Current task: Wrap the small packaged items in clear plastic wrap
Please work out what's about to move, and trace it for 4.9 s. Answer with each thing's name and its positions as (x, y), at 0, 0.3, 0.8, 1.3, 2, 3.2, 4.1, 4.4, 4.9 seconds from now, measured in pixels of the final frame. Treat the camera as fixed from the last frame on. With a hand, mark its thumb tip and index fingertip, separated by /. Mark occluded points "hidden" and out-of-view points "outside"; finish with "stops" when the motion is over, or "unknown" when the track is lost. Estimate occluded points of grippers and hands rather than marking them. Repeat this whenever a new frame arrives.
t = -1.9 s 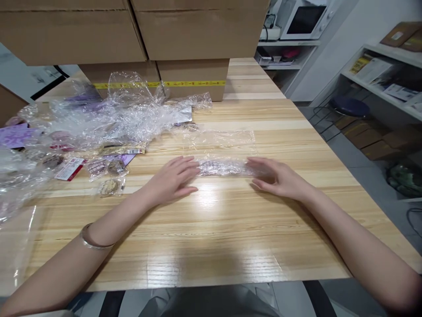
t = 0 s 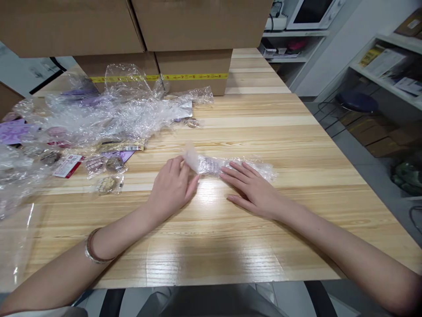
clear plastic-wrapped snack bundle: (221, 166) (229, 168) (230, 165) (223, 169) (223, 175) (229, 86) (230, 82) stops
clear plastic wrap sheet: (196, 97) (196, 97) (196, 97) (196, 97) (196, 97) (196, 97) (198, 99) (192, 59) (187, 154)
silver foil sachet: (185, 109) (185, 109) (185, 109) (185, 109) (185, 109) (185, 109) (185, 109) (185, 105) (191, 130)
small purple sachet: hidden hidden hidden hidden hidden hidden hidden (190, 94) (201, 128)
left hand: (199, 177)/(192, 164) (220, 189)/(215, 164) (221, 188)/(222, 167) (217, 184)/(223, 171) (215, 179)/(219, 175) (194, 150)/(197, 145) (197, 145)/(201, 138) (192, 141)/(198, 136) (184, 136)/(181, 139)
right hand: (228, 197)/(218, 176) (234, 194)/(236, 193) (248, 171)/(242, 168) (230, 188)/(227, 163) (235, 182)/(226, 165) (221, 98)/(234, 91) (225, 77)/(213, 83) (216, 5)/(200, 32) (190, 183)/(190, 179)

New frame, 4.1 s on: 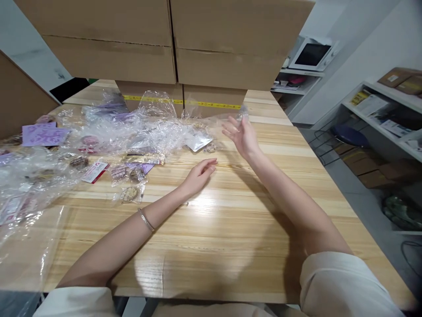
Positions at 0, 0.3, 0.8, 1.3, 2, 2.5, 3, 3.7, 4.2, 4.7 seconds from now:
clear plastic wrap sheet: (218, 126) (221, 100) (208, 175) (225, 188) (245, 179) (253, 186) (260, 192) (235, 208) (236, 209) (227, 196)
small brown snack in clear packet: (210, 148) (210, 148) (210, 148) (210, 148) (210, 148) (210, 148) (210, 148) (210, 148) (238, 155) (257, 171)
silver foil sachet: (199, 141) (210, 134) (210, 153) (196, 159) (207, 141) (194, 142) (195, 131) stops
small purple sachet: hidden (213, 123) (219, 152) (211, 161) (208, 148) (211, 154) (189, 141) stops
left hand: (215, 166)/(218, 160) (211, 162)/(214, 158) (206, 158)/(202, 160) (259, 203)/(262, 196) (200, 149)/(203, 140) (205, 159)/(209, 150) (214, 163)/(215, 162) (221, 194)/(213, 189) (223, 169)/(214, 175) (215, 174)/(211, 179)
right hand: (243, 114)/(231, 115) (249, 74)/(231, 84) (210, 201)/(208, 197) (239, 152)/(242, 142) (269, 150)/(267, 154) unknown

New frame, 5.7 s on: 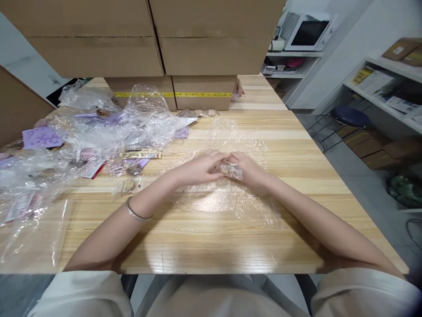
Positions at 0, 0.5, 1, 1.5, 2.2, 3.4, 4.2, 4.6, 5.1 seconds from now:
clear plastic wrap sheet: (228, 176) (221, 170) (219, 170) (217, 165) (221, 171) (225, 165) (228, 172) (224, 168) (227, 175)
small brown snack in clear packet: (229, 168) (215, 167) (213, 167) (213, 168) (213, 168) (223, 173) (224, 174) (224, 170) (226, 174)
left hand: (222, 173)/(233, 156) (211, 169)/(211, 162) (206, 174)/(203, 160) (171, 193)/(183, 178) (178, 170)/(178, 173) (192, 176)/(201, 173) (197, 178)/(202, 168) (196, 171)/(200, 168) (197, 169)/(202, 159)
right hand: (223, 174)/(218, 163) (219, 181)/(213, 162) (229, 207)/(220, 193) (265, 184)/(260, 184) (261, 160)/(264, 166) (256, 179)/(243, 172) (264, 176)/(260, 167) (259, 177)/(247, 173) (259, 167)/(260, 156)

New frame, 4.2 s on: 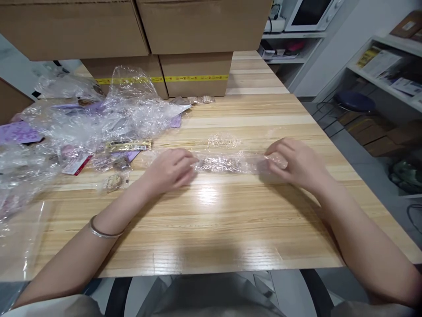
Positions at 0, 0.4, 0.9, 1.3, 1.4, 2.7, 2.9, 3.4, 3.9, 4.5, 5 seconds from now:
clear plastic wrap sheet: (226, 162) (220, 158) (224, 165) (221, 163) (219, 163) (236, 159) (234, 160) (229, 162) (224, 164) (218, 160) (237, 102)
left hand: (191, 170)/(196, 159) (190, 162)/(194, 159) (191, 159)/(196, 148) (205, 177)/(205, 156) (196, 172)/(199, 154) (210, 177)/(234, 162) (212, 177)/(233, 164) (220, 176)/(227, 165) (218, 182)/(221, 157) (211, 155)/(213, 148) (197, 144)/(201, 141)
right hand: (266, 165)/(261, 156) (260, 167)/(246, 162) (260, 155)/(261, 143) (232, 180)/(236, 155) (234, 178)/(239, 153) (238, 175)/(252, 169) (251, 158)/(244, 155) (217, 180)/(209, 167) (233, 152)/(228, 143) (224, 165)/(215, 154) (245, 99)/(245, 104)

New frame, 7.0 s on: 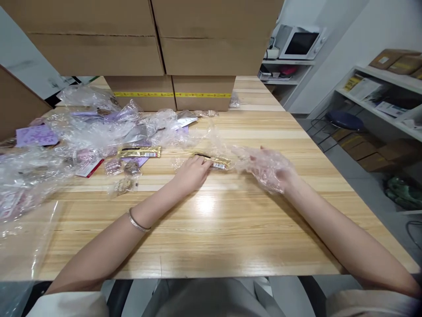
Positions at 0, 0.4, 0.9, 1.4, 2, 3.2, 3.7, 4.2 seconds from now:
large clear plastic wrap sheet: (244, 160) (238, 164) (242, 165) (254, 190) (229, 190) (235, 184) (233, 184) (231, 181)
gold stick packet: (214, 161) (214, 168) (180, 173) (186, 173) (187, 174) (164, 167) (162, 161) (156, 143)
left hand: (207, 169)/(211, 166) (219, 175)/(213, 170) (176, 177)/(187, 171) (195, 172)/(183, 184) (197, 182)/(193, 169) (183, 154)/(179, 158) (176, 149)/(173, 154) (164, 151)/(155, 145)
right hand: (253, 149)/(240, 156) (260, 156)/(254, 140) unknown

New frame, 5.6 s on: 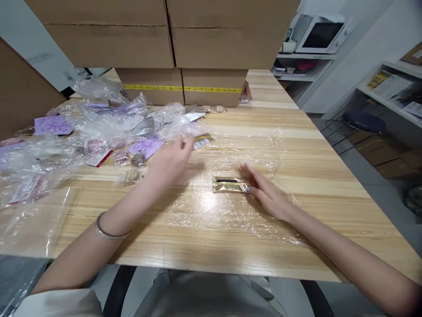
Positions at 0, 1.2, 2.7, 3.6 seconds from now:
large clear plastic wrap sheet: (228, 183) (233, 170) (226, 168) (220, 169)
gold stick packet: (231, 186) (239, 186) (229, 188) (234, 196)
gold stick packet: (200, 141) (234, 175) (226, 176) (231, 185)
left hand: (183, 150)/(191, 139) (192, 195)/(198, 189) (207, 185)/(217, 174) (220, 192)/(230, 178)
right hand: (249, 186)/(245, 163) (291, 196)/(285, 194) (273, 164)/(277, 172) (261, 177)/(261, 158)

